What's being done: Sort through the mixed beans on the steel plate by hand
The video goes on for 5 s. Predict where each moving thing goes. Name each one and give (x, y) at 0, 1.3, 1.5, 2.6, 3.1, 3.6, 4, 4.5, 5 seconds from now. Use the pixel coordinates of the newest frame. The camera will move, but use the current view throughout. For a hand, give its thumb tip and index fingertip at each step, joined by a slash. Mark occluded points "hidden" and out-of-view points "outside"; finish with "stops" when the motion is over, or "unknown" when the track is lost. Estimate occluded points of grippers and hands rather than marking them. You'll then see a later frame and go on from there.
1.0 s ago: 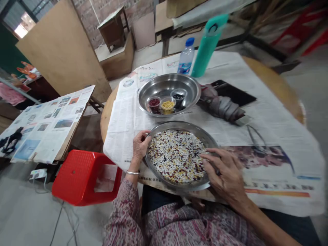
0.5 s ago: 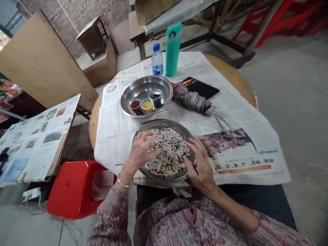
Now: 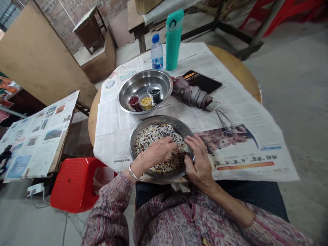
left hand: (169, 149)/(173, 151) (145, 142)/(148, 141) (158, 148)/(152, 134) (140, 138)/(141, 140) (137, 136)/(137, 129) (136, 138)/(137, 133) stops
right hand: (187, 155)/(185, 139) (188, 156)/(181, 142) (187, 156)/(181, 142) (185, 156)/(179, 144) (186, 156)/(179, 145) (168, 172)/(165, 176) (149, 146)/(144, 141) (163, 137)/(157, 138) (165, 148)/(160, 149)

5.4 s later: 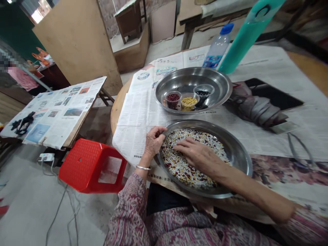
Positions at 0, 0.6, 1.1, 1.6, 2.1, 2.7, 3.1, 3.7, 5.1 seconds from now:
right hand: (183, 151)/(174, 152) (187, 165)/(180, 158) (178, 145)/(179, 141) (197, 178)/(187, 178) (181, 151)/(179, 146) (165, 153)/(164, 153) (199, 147)/(191, 149) (188, 142)/(186, 135) (168, 156)/(164, 152)

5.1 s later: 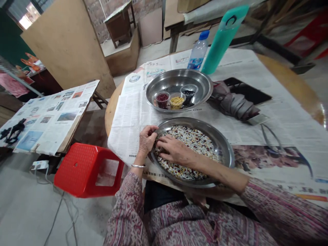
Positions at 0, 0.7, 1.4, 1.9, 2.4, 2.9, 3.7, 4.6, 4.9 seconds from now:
right hand: (161, 153)/(158, 150) (184, 170)/(183, 175) (185, 145)/(175, 145) (186, 156)/(180, 157) (172, 152)/(167, 153) (174, 155)/(171, 158) (193, 171)/(193, 178) (192, 149)/(187, 149) (216, 152)/(204, 153)

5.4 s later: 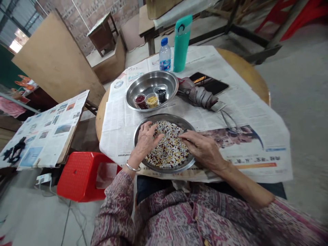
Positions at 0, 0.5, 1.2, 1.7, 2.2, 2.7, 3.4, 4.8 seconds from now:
left hand: (162, 135)/(158, 126) (184, 160)/(183, 151) (178, 148)/(177, 137) (150, 145)/(155, 145) (171, 149)/(176, 147) (155, 139)/(154, 133) (151, 143)/(159, 141) (150, 146)/(153, 146)
right hand: (183, 139)/(177, 139) (191, 138)/(182, 138) stops

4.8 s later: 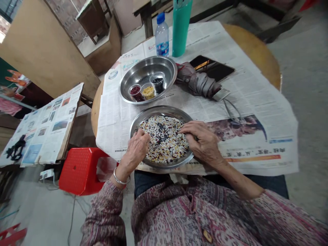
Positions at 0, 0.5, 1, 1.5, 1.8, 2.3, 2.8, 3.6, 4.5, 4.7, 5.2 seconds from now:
left hand: (145, 141)/(149, 141) (164, 138)/(170, 138) (152, 148)/(154, 144) (159, 138)/(164, 139) (143, 134)/(146, 131) (161, 141)/(168, 139) (141, 132)/(146, 132) (157, 148)/(162, 151) (148, 137)/(147, 127) (152, 135)/(161, 133) (180, 140)/(174, 122)

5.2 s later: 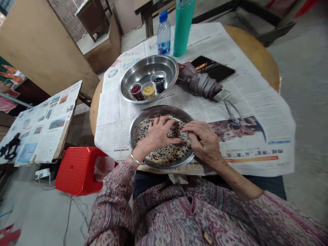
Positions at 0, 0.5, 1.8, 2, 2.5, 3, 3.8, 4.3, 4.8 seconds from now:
left hand: (180, 140)/(175, 122) (168, 142)/(168, 137) (165, 134)/(171, 132) (174, 131)/(171, 119) (163, 137)/(166, 138) (167, 157)/(165, 160) (160, 147)/(165, 142) (160, 128)/(166, 127) (144, 134)/(146, 137)
right hand: (188, 132)/(181, 133) (188, 131)/(180, 132) (189, 129)/(181, 126) stops

